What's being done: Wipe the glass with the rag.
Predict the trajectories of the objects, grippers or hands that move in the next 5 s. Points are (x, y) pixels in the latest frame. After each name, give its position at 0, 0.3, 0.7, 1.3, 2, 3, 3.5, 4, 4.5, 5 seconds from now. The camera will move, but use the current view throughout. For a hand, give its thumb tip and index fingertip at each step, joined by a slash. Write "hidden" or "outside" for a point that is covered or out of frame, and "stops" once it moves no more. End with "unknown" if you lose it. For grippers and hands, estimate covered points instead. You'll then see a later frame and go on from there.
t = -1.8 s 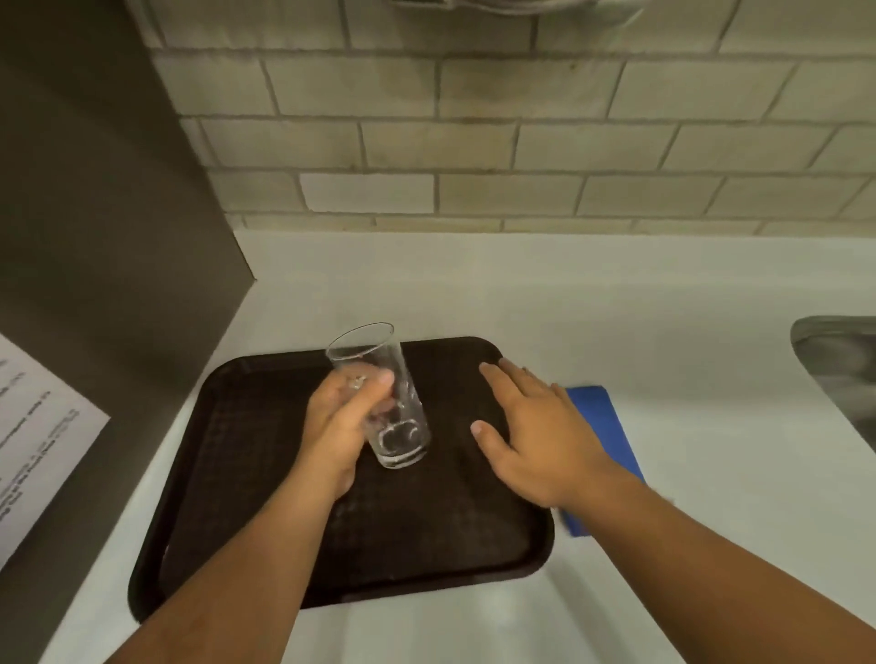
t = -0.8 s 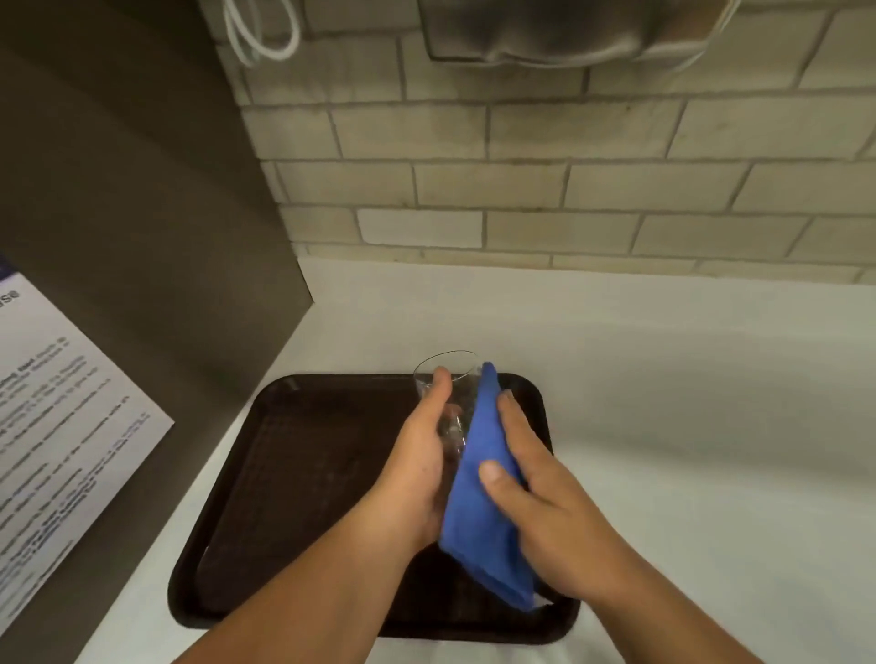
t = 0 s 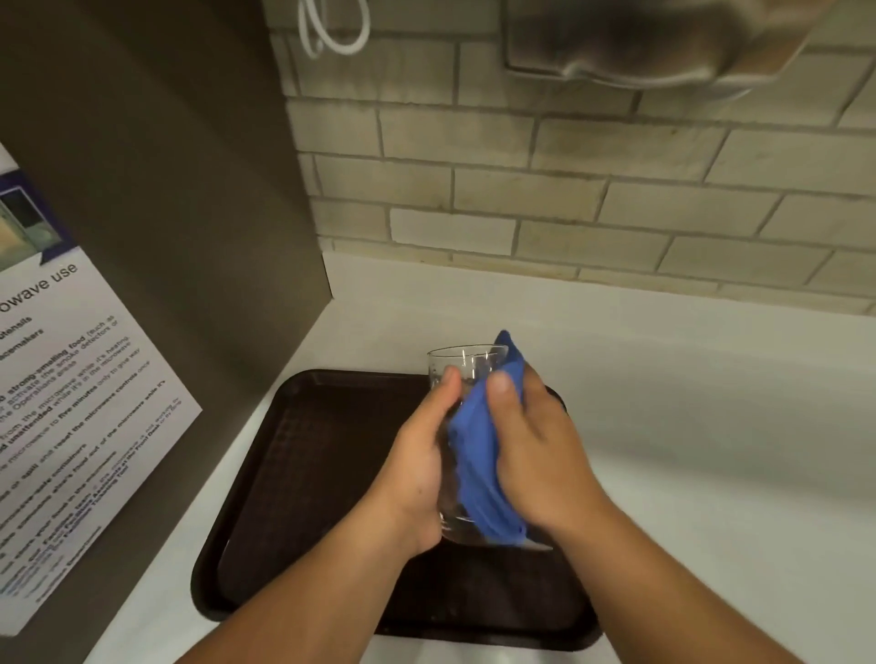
clear drinking glass: (469, 441) (468, 425) (454, 414) (414, 414) (425, 409) (417, 409) (408, 391) (412, 396) (402, 389) (392, 382)
blue rag: (486, 449) (481, 491) (473, 476) (393, 429) (448, 421) (425, 398) (410, 386) (416, 380) (403, 433) (395, 418)
left hand: (464, 376)/(512, 396) (462, 365)/(503, 392) (446, 345)/(498, 387) (402, 350)/(455, 378) (393, 344)/(451, 373) (392, 341)/(445, 370) (371, 333)/(433, 360) (374, 335)/(433, 357) (389, 325)/(426, 360) (380, 322)/(430, 355)
right hand: (491, 373)/(469, 370) (472, 431)/(462, 397) (472, 403)/(452, 399) (412, 372)/(418, 362) (462, 348)/(430, 382) (441, 326)/(425, 366) (427, 318)/(417, 351) (435, 307)/(421, 343) (409, 382)/(409, 387) (400, 379)/(405, 376)

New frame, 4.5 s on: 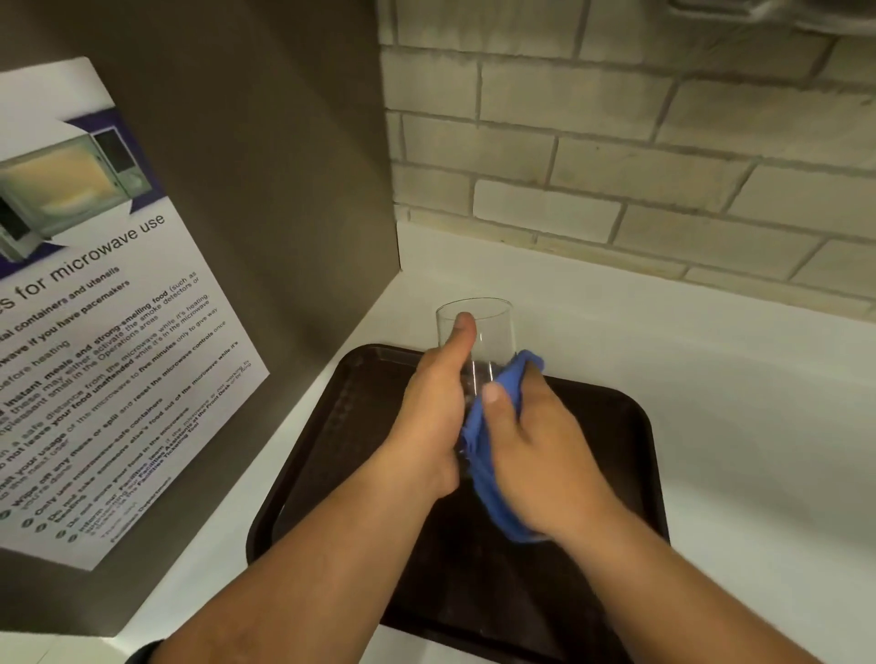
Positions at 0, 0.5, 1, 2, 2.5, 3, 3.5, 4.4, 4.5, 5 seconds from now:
clear drinking glass: (476, 383) (471, 378) (475, 384) (470, 377) (494, 395) (475, 371) (472, 372) (481, 372) (481, 376) (460, 357)
blue rag: (490, 446) (488, 431) (495, 448) (482, 411) (516, 396) (491, 395) (490, 392) (496, 371) (489, 371) (476, 431)
left hand: (472, 313)/(505, 354) (466, 309)/(517, 353) (454, 303)/(505, 349) (448, 306)/(501, 353) (460, 315)/(506, 349) (452, 294)/(505, 347) (436, 300)/(488, 344) (445, 299)/(474, 325) (454, 302)/(473, 322) (429, 280)/(469, 329)
right hand: (490, 380)/(485, 384) (483, 378)/(483, 371) (490, 383)/(477, 388) (460, 396)/(486, 354) (536, 304)/(503, 347) (462, 382)/(487, 352) (479, 367)/(476, 356) (506, 289)/(492, 321) (499, 296)/(488, 322) (473, 366)/(465, 386)

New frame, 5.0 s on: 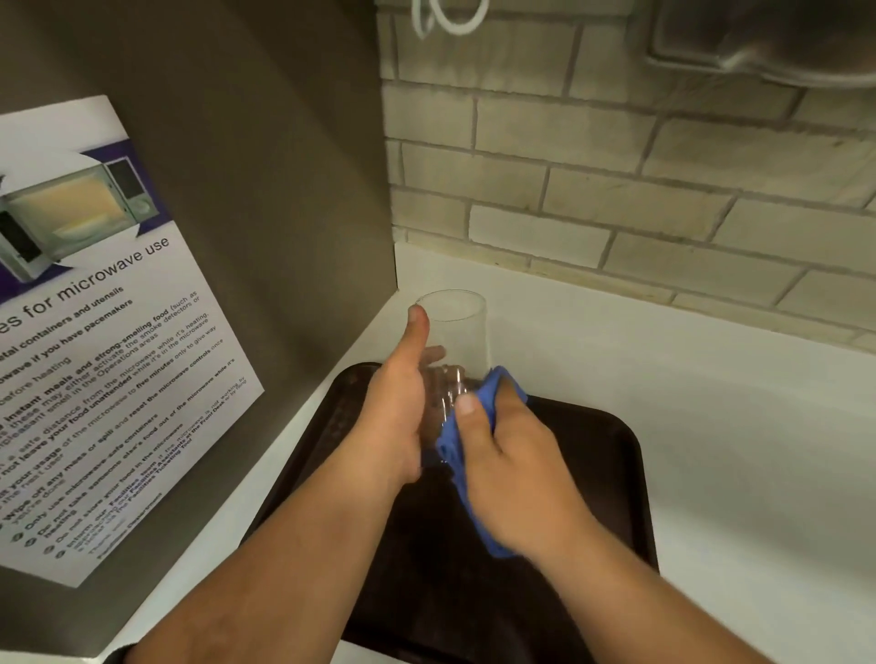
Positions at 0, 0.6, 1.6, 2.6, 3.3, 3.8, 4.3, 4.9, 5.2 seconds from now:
clear drinking glass: (452, 378) (458, 372) (450, 375) (475, 391) (456, 385) (454, 380) (474, 403) (439, 361) (402, 427)
blue rag: (465, 452) (504, 407) (464, 446) (502, 383) (475, 394) (494, 390) (487, 386) (459, 466) (547, 442)
left hand: (422, 303)/(461, 351) (410, 299)/(491, 337) (440, 307)/(470, 337) (436, 322)/(507, 348) (438, 319)/(480, 355) (442, 314)/(497, 338) (459, 325)/(509, 356) (471, 347)/(436, 305) (427, 425)/(400, 383)
right hand: (463, 388)/(456, 407) (506, 317)/(489, 388) (470, 369)/(458, 393) (522, 283)/(497, 356) (474, 362)/(472, 371) (501, 322)/(477, 360) (494, 295)/(478, 357) (492, 385)/(444, 423) (612, 368)/(514, 405)

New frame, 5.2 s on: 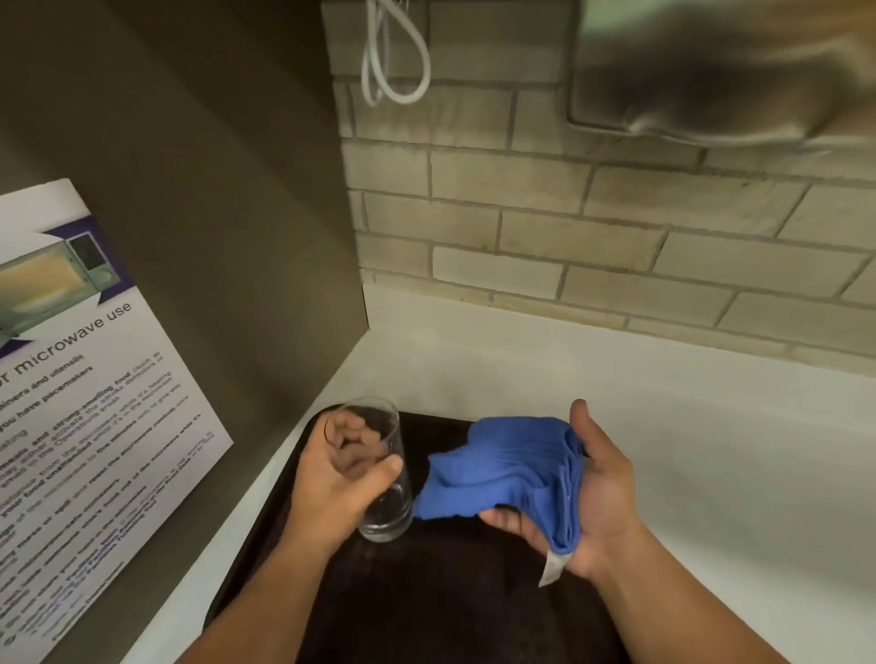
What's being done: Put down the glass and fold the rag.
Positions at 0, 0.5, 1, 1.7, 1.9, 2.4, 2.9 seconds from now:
blue rag: (509, 475) (507, 441) (564, 498) (754, 515) (731, 558) (686, 557) (684, 565)
left hand: (397, 466)/(369, 426) (503, 434)/(492, 309) (582, 438)/(599, 414) (726, 487)/(723, 467) (695, 622)/(693, 598) (701, 599)/(662, 491) (705, 608)/(671, 488)
right hand: (563, 400)/(479, 440) (552, 406)/(477, 401) (589, 406)/(533, 423) (795, 503)/(773, 490) (813, 655)/(808, 649) (692, 568)/(688, 502) (675, 558)/(670, 492)

